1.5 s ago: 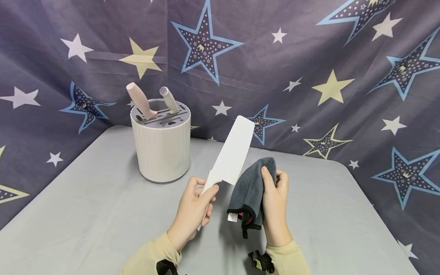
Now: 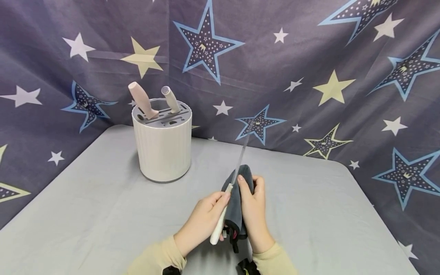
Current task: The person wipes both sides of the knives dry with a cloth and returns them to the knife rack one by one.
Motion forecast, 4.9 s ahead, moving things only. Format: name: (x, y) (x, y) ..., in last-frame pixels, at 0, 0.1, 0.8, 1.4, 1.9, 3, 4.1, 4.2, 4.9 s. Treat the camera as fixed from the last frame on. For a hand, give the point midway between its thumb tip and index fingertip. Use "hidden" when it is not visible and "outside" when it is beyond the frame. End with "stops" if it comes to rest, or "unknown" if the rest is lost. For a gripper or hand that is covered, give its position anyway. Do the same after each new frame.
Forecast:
white cleaver knife: (234, 178) (236, 175) (229, 174) (217, 160) (207, 155) (222, 164) (228, 171) (228, 172) (215, 161)
dark gray cloth: (235, 203) (233, 204) (230, 206) (220, 210) (213, 216) (222, 211) (232, 206) (231, 206) (220, 212)
left hand: (227, 196) (227, 199) (220, 199) (212, 187) (205, 182) (215, 192) (219, 204) (219, 203) (210, 190)
right hand: (237, 176) (236, 177) (230, 180) (220, 185) (214, 190) (222, 185) (230, 180) (229, 181) (219, 188)

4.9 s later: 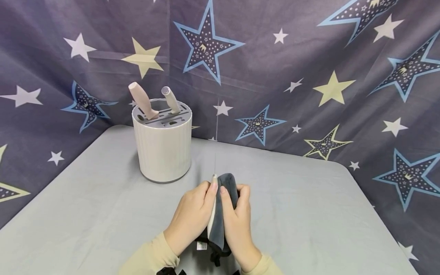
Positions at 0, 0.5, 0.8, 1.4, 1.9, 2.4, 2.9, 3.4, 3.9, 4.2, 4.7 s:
white cleaver knife: (215, 160) (207, 156) (208, 153) (208, 148) (216, 142) (220, 141) (214, 141) (210, 141) (212, 142) (213, 142) (213, 149)
dark gray cloth: (220, 212) (213, 217) (210, 219) (213, 216) (234, 199) (244, 190) (249, 190) (248, 188) (245, 189) stops
left hand: (210, 190) (203, 184) (202, 182) (199, 178) (196, 174) (196, 174) (194, 170) (191, 169) (192, 168) (190, 165) (186, 163)
right hand: (219, 187) (213, 191) (210, 192) (215, 188) (243, 175) (260, 165) (261, 162) (257, 164) (254, 165) stops

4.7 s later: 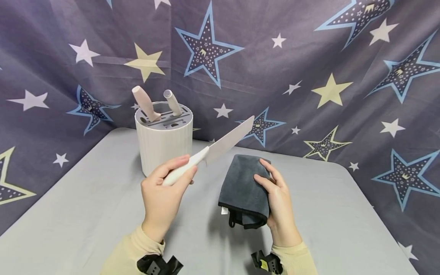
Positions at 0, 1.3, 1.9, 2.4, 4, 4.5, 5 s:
white cleaver knife: (214, 150) (207, 164) (195, 154) (179, 128) (142, 98) (154, 106) (158, 107)
dark gray cloth: (245, 190) (242, 193) (250, 194) (258, 201) (270, 213) (269, 214) (265, 216)
left hand: (188, 164) (180, 161) (171, 144) (153, 114) (124, 64) (142, 78) (146, 89)
right hand: (252, 166) (249, 168) (255, 170) (260, 175) (271, 186) (270, 188) (267, 192)

